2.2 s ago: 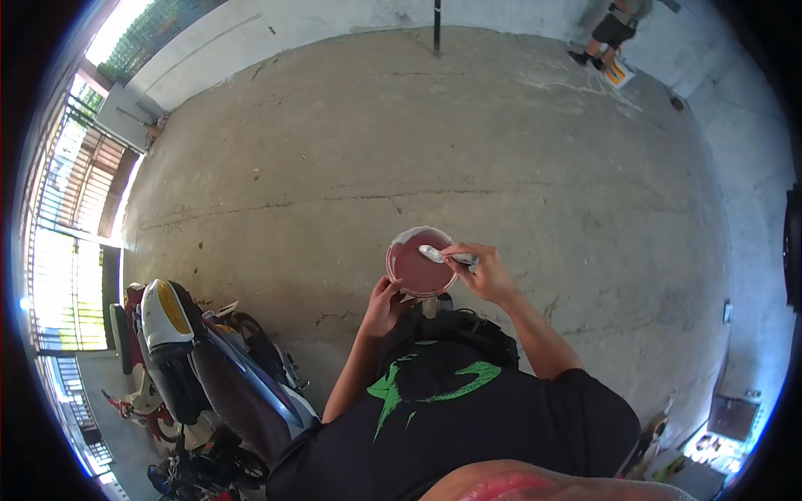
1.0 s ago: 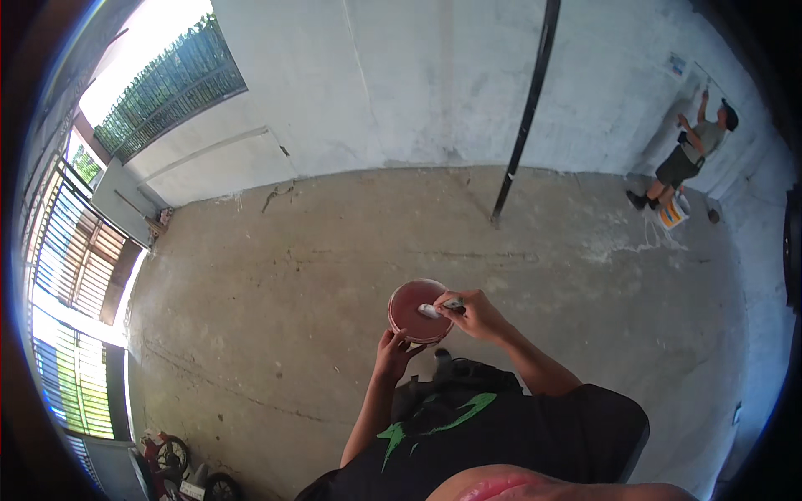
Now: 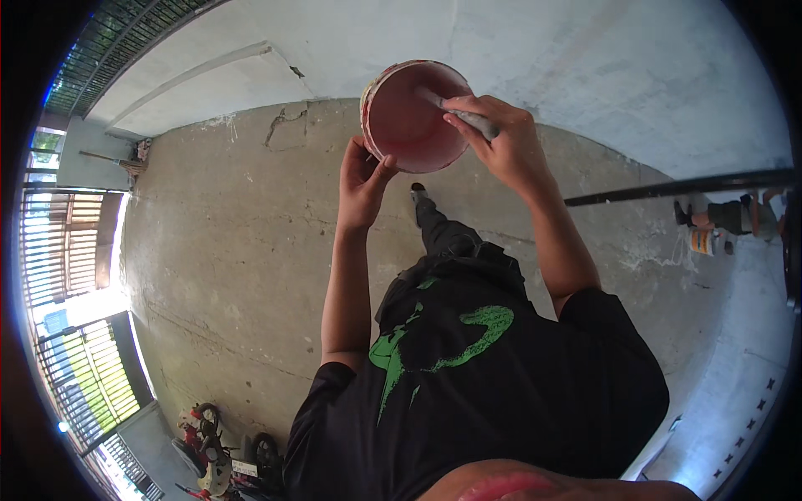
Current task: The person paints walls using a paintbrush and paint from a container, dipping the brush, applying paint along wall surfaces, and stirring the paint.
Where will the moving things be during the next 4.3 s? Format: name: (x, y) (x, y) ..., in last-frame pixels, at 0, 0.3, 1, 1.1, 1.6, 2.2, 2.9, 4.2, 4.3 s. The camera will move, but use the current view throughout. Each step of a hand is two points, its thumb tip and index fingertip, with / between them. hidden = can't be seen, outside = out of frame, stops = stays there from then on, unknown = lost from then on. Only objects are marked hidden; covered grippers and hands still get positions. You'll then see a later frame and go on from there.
small pink paint bucket: (417, 116) (380, 49) (313, 7) (312, 6) (310, 8) outside (283, 36) (374, 10) (372, 9)
paintbrush with grey handle: (456, 111) (399, 36) outside outside outside hidden hidden hidden hidden
left hand: (393, 154)/(381, 147) (359, 77)/(351, 77) (297, 29)/(291, 29) (294, 29)/(289, 28) (285, 20)/(291, 25) outside (260, 56)/(268, 51) (343, 15)/(356, 19) (342, 13)/(355, 17)
right hand: (449, 121)/(450, 108) (402, 42)/(403, 33) outside outside outside unknown

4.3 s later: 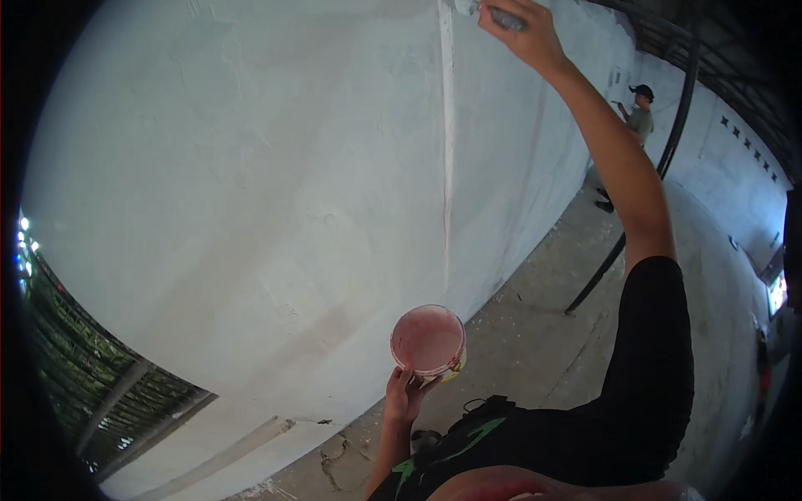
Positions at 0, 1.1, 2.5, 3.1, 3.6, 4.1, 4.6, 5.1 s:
small pink paint bucket: (429, 343) (436, 350) (437, 348) (432, 350) (435, 352) (434, 352) (428, 359) (414, 369)
paintbrush with grey handle: (489, 13) (518, 16) (491, 64) (504, 99) (476, 149) (470, 233) (480, 229) (482, 256)
left hand: (408, 368)/(414, 361) (409, 369)/(417, 365) (412, 369)/(417, 365) (407, 370)/(414, 363) (410, 372)/(418, 367) (409, 371)/(416, 365) (404, 379)/(411, 370) (399, 398)/(398, 390)
right hand: (486, 5)/(492, 2) (483, 4)/(491, 1) (492, 54)/(480, 51) (491, 89)/(489, 80) (479, 162)/(479, 159) (472, 246)/(471, 241) (471, 230)/(475, 224) (482, 262)/(485, 259)

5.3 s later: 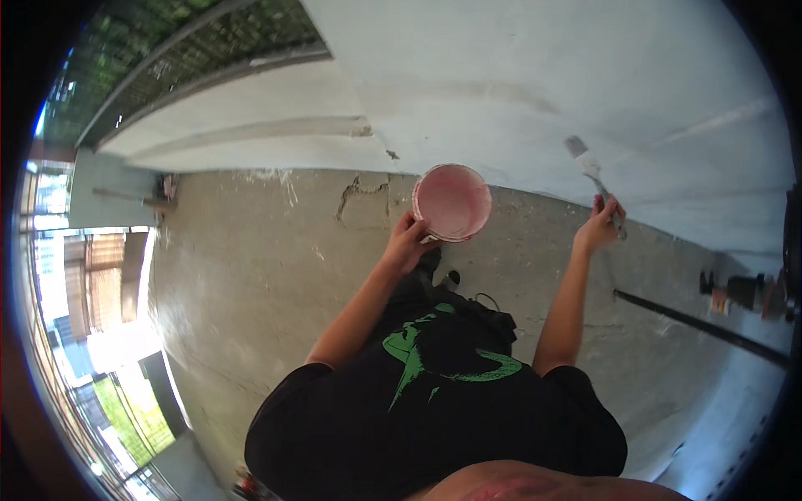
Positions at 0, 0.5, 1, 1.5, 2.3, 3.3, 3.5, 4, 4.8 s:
small pink paint bucket: (451, 203) (361, 201) (272, 190) (261, 177) (275, 157) (248, 152) (253, 151) stops
paintbrush with grey handle: (598, 184) (381, 205) (264, 199) (259, 186) (257, 144) (302, 93) (301, 76) (291, 68) (330, 73)
left hand: (424, 219)/(427, 213) (338, 223)/(341, 216) (254, 210)/(258, 204) (243, 196)/(245, 192) (257, 167)/(259, 167) (228, 166)/(236, 158) (233, 164)/(240, 158) stops
right hand: (614, 199)/(611, 198) (394, 206)/(394, 197) (265, 213)/(261, 203) (261, 201)/(254, 191) (258, 160)/(258, 149) (303, 96)/(313, 91) (303, 76)/(312, 72) (289, 68)/(298, 66) (328, 77)/(333, 74)

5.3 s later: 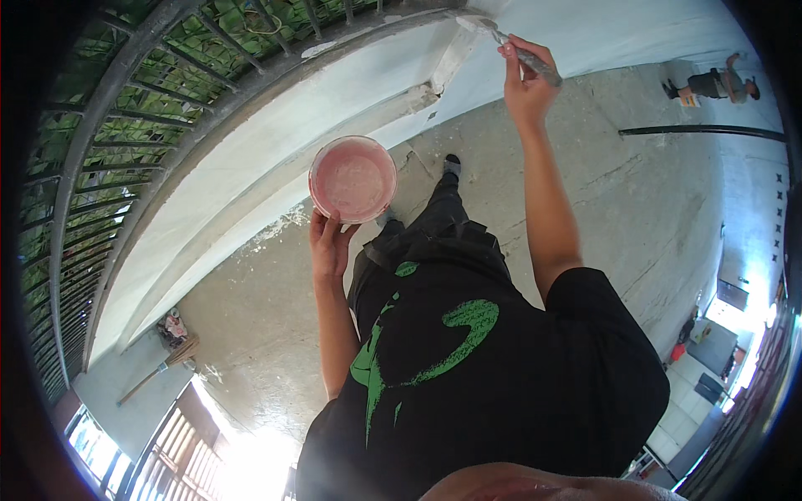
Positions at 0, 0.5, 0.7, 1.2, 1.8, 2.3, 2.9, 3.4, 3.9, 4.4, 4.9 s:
small pink paint bucket: (352, 179) (352, 183) (353, 184) (348, 179) (342, 180) (334, 182) (329, 182) (330, 184) (345, 169) (324, 206) (303, 248)
paintbrush with grey handle: (505, 41) (384, 81) (401, 67) (352, 99) (371, 85) (362, 83) (303, 125) (438, 74) (338, 109) (288, 136) (276, 155)
left hand: (334, 213)/(332, 201) (335, 216)/(333, 208) (335, 216)/(333, 207) (329, 213)/(329, 200) (325, 215)/(325, 205) (320, 217)/(319, 206) (317, 216)/(317, 203) (317, 218)/(317, 211) (328, 203)/(329, 193) (314, 239)/(314, 231) (298, 282)/(296, 273)
right hand: (502, 48)/(509, 41) (381, 89)/(388, 80) (410, 73)/(415, 69) (355, 109)/(355, 101) (364, 99)/(366, 89) (368, 88)/(370, 83) (308, 133)/(307, 121) (441, 79)/(443, 73) (336, 131)/(334, 122) (287, 156)/(284, 147) (271, 171)/(269, 162)

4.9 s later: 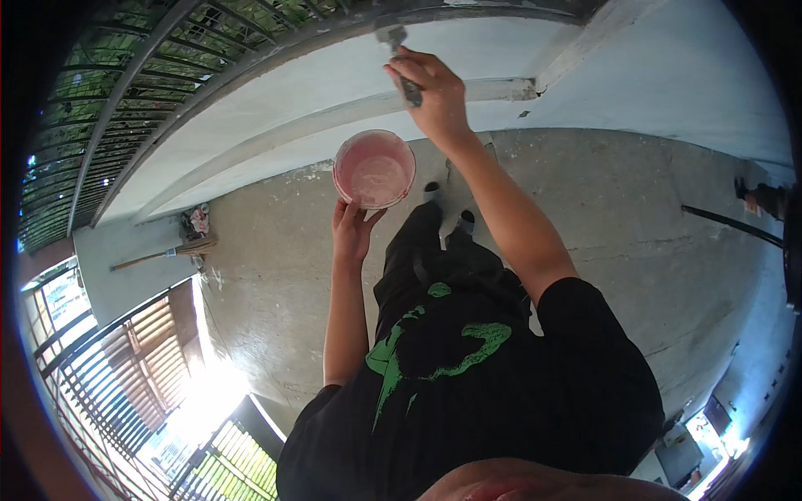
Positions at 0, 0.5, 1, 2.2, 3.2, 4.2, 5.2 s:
small pink paint bucket: (373, 169) (355, 142) (351, 132) (364, 127) (459, 118) (483, 96) (541, 97)
paintbrush with grey handle: (401, 63) (410, 60) (399, 68) (526, 43) (582, 58) (590, 66) (569, 122)
left hand: (355, 198)/(356, 190) (330, 165)/(333, 161) (323, 151)/(324, 148) (335, 145)/(339, 140) (429, 134)/(432, 121) (454, 108)/(455, 103) (518, 118)/(509, 106)
right hand: (389, 73)/(393, 65) (403, 69)/(406, 61) (403, 78)/(405, 72) (536, 51)/(538, 49) (575, 65)/(577, 56) (588, 66)/(594, 67) (566, 131)/(572, 122)

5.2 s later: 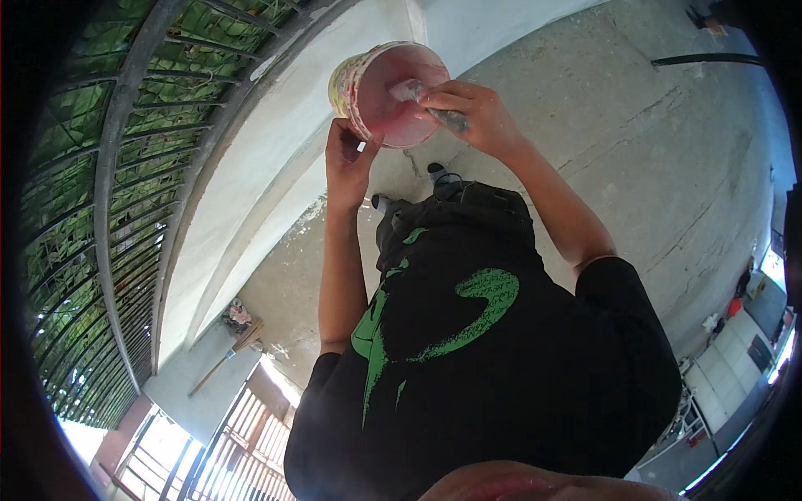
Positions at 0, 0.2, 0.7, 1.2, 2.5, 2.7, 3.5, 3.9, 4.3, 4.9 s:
small pink paint bucket: (388, 94) (386, 94) (384, 94) (375, 92) (286, 193) (282, 204) (275, 216) stops
paintbrush with grey handle: (426, 103) (428, 102) (430, 102) (466, 64) (241, 196) (243, 202) (229, 232) (224, 227) (232, 220) (236, 216)
left hand: (379, 133)/(364, 128) (383, 135)/(366, 127) (385, 139)/(366, 131) (367, 132)/(354, 132) (281, 222)/(284, 218) (274, 230)/(278, 225) (272, 237)/(274, 233) (271, 238)/(274, 233) stops
right hand: (429, 114)/(428, 100) (430, 116)/(426, 103) (431, 114)/(427, 101) (470, 67)/(469, 61) (259, 207)/(242, 203) (257, 212)/(239, 207) (249, 243)/(229, 242) (242, 240)/(224, 235) (244, 234)/(229, 228) (254, 224)/(236, 225)

